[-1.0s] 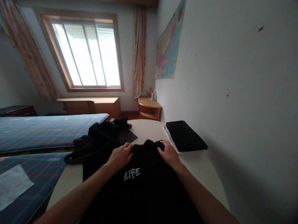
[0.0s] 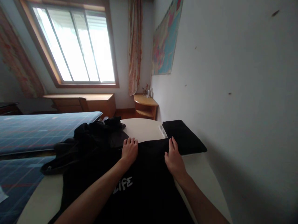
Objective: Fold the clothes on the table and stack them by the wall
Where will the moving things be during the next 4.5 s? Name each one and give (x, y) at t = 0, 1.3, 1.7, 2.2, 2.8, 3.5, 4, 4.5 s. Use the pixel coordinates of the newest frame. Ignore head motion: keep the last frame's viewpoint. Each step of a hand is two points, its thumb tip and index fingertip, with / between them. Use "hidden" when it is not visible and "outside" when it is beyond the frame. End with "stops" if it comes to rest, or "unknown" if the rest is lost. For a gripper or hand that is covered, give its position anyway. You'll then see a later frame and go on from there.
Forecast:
left hand: (137, 147)/(140, 143) (143, 149)/(146, 145) (145, 148)/(147, 142) (146, 145)/(149, 144) (147, 138)/(149, 137) (134, 138)/(135, 137) (147, 143)/(151, 139) (149, 142)/(152, 142)
right hand: (167, 152)/(169, 137) (152, 180)/(150, 177) (160, 160)/(157, 160) (165, 166)/(163, 169) (167, 162)/(166, 162) (166, 163)/(166, 163) (166, 164)/(167, 162) (166, 166)/(168, 166)

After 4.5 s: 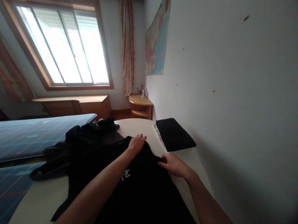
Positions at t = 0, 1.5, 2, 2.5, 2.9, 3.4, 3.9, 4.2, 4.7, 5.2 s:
black printed sleeveless shirt: (129, 187) (115, 195) (115, 195) (115, 195) (115, 195) (116, 197) (122, 191) (133, 184) (128, 185) (125, 188)
left hand: (142, 140)/(145, 140) (130, 145)/(129, 141) (130, 144)/(132, 139) (130, 144)/(132, 138) (131, 143)/(132, 137) (131, 154)/(129, 144) (137, 155)/(138, 147) (147, 148)/(148, 141) (113, 163)/(110, 151) (92, 159)/(95, 159)
right hand: (159, 163)/(160, 163) (141, 195)/(137, 196) (157, 199)/(149, 197) (161, 218)/(147, 196) (144, 210)/(137, 198) (141, 186)/(136, 183) (133, 178)/(136, 160) (143, 167)/(147, 153) (143, 166)/(146, 153) (121, 160)/(121, 153)

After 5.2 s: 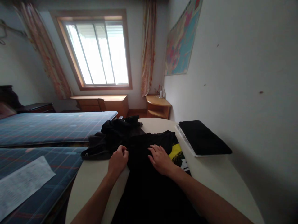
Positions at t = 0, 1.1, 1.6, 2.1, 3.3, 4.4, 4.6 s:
black printed sleeveless shirt: (154, 182) (150, 175) stops
left hand: (124, 150)/(127, 151) (126, 147)/(124, 142) (134, 150)/(135, 142) (130, 155)/(132, 152) (129, 162)/(133, 160) (132, 161)/(132, 160) (132, 160)/(132, 159)
right hand: (149, 155)/(148, 149) (137, 135)/(135, 132) (137, 132)/(136, 137) (140, 143)/(139, 140) (140, 135)/(139, 133) (132, 145)/(133, 139) (132, 143)/(133, 137)

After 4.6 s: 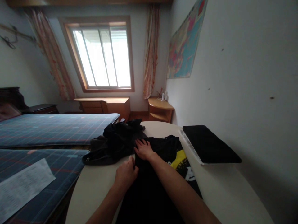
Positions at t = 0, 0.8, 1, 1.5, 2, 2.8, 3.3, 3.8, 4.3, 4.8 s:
black printed sleeveless shirt: (156, 184) (159, 184) (163, 185) (170, 186) (172, 187) (167, 174) (168, 178) (171, 188) (176, 193) (173, 188)
left hand: (134, 167)/(134, 165) (142, 168)/(143, 166) (151, 172)/(151, 169) (159, 184)/(166, 171) (163, 183)/(165, 175) (154, 178)/(156, 166) (146, 175)/(145, 178) (151, 186)/(151, 171) (168, 202)/(171, 184) outside
right hand: (134, 148)/(135, 141) (142, 150)/(142, 142) (149, 145)/(148, 137) (159, 151)/(157, 143) (159, 158)/(158, 149) (160, 139)/(160, 134) (171, 151)/(170, 150) (204, 200)/(202, 197) outside/(185, 209) (188, 187)/(186, 188)

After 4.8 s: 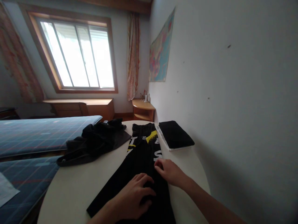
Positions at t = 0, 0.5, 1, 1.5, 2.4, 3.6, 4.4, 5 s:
left hand: (148, 205)/(157, 198) (158, 219)/(158, 214) (164, 218)/(167, 213) (171, 219)/(178, 209) (123, 166)/(124, 160) (130, 185)/(133, 181) (128, 180)/(130, 179) (129, 168)/(133, 161)
right hand: (156, 167)/(155, 167) (146, 141)/(148, 139) (147, 140)/(147, 141) (154, 147)/(152, 146) (152, 155)/(150, 151) (151, 156)/(148, 153) (144, 178)/(142, 177) outside/(127, 216)

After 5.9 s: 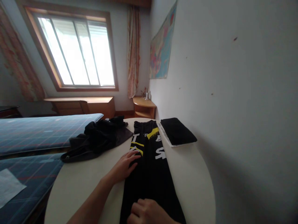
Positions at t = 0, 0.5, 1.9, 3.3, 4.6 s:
black printed sleeveless shirt: (148, 167) (148, 166) (150, 174) (151, 167) (151, 163)
left hand: (136, 164)/(142, 158) (142, 172)/(148, 175) (147, 173)/(152, 161) (144, 165)/(143, 153) (145, 168)/(145, 154)
right hand: (127, 223)/(133, 220) (155, 198)/(150, 197) outside (140, 132)/(140, 132) (148, 125)/(147, 124)

